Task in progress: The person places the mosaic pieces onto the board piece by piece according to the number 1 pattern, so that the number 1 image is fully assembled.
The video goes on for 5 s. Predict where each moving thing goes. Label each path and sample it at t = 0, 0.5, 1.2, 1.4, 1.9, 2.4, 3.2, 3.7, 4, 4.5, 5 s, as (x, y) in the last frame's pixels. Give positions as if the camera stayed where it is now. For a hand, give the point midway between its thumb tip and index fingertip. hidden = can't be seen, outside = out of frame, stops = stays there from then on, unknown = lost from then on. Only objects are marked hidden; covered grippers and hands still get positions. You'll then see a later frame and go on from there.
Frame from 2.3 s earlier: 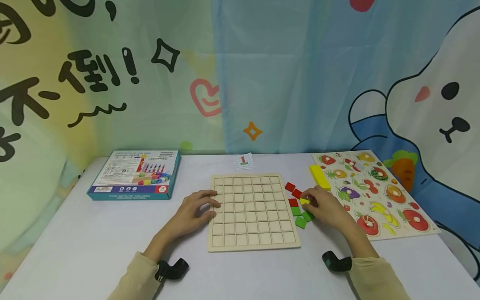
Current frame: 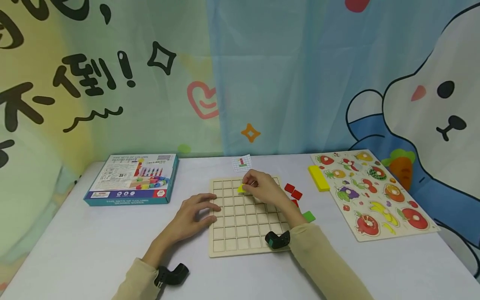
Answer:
red square tile: (289, 188) (289, 188) (289, 188) (289, 188) (289, 189) (289, 189) (291, 188) (283, 184) (270, 184) (255, 189) (246, 192)
right hand: (248, 185) (246, 186) (247, 188) (252, 187) (279, 182) (292, 185) (293, 186) (285, 183) (272, 184) (258, 188) (251, 191)

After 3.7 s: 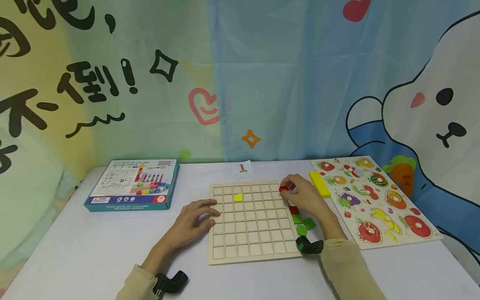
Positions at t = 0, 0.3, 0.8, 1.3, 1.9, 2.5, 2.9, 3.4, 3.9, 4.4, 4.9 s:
red square tile: (283, 189) (271, 190) (255, 194) (246, 198) stops
red square tile: (298, 201) (298, 201) (298, 201) (298, 201) (298, 201) (298, 201) (298, 200) (298, 200) (299, 200) (291, 197) (272, 198)
right hand: (286, 189) (273, 190) (258, 193) (251, 196) (252, 196) (270, 194) (286, 194) (299, 199) (301, 199) (292, 195) (275, 198)

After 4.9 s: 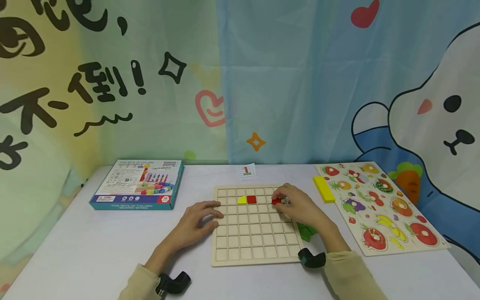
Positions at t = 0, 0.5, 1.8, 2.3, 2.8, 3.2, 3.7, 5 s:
red square tile: (276, 201) (261, 206) (253, 208) stops
red square tile: (298, 214) (298, 214) (298, 214) (298, 214) (298, 214) (298, 214) (299, 211) (265, 213)
right hand: (279, 201) (264, 204) (264, 205) (268, 206) (296, 201) (304, 211) (305, 207) (272, 207)

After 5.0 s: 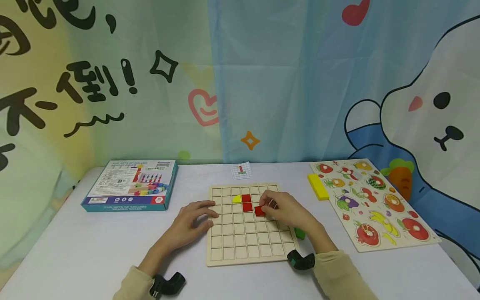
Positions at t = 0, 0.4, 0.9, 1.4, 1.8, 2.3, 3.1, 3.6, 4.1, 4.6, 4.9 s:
red square tile: (259, 212) (255, 212) (251, 216) stops
green square tile: (296, 222) (296, 222) (296, 222) (296, 222) (296, 222) (296, 222) (296, 222) (295, 222) (295, 216) (287, 203) (277, 204)
right hand: (267, 205) (262, 206) (257, 210) (256, 211) (256, 212) (263, 208) (295, 207) (300, 218) (301, 212) (294, 199) (283, 199)

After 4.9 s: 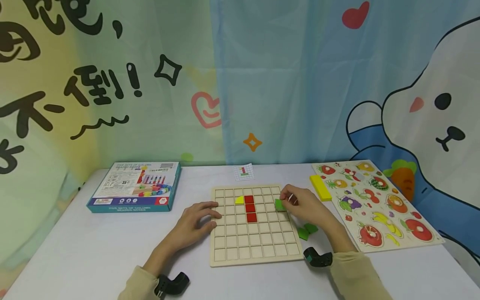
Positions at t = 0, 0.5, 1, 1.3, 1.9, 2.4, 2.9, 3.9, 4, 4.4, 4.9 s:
green square tile: (280, 205) (269, 209) (254, 217) (246, 223) (242, 228) stops
right hand: (286, 200) (275, 205) (262, 211) (254, 217) (250, 223) (252, 221) (273, 214) (311, 218) (312, 219) (313, 223) (313, 223)

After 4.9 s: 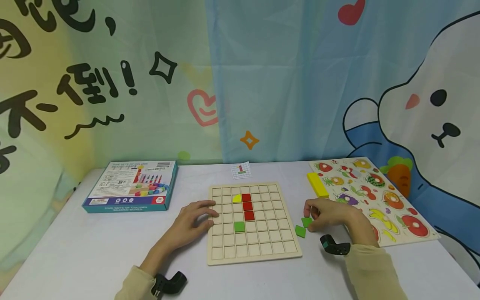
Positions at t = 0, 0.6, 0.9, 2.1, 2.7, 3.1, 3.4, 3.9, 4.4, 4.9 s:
green square tile: (307, 222) (300, 215) (295, 216) (261, 225) (255, 225) (253, 225) stops
right hand: (310, 221) (305, 214) (299, 214) (267, 224) (263, 225) (259, 224) stops

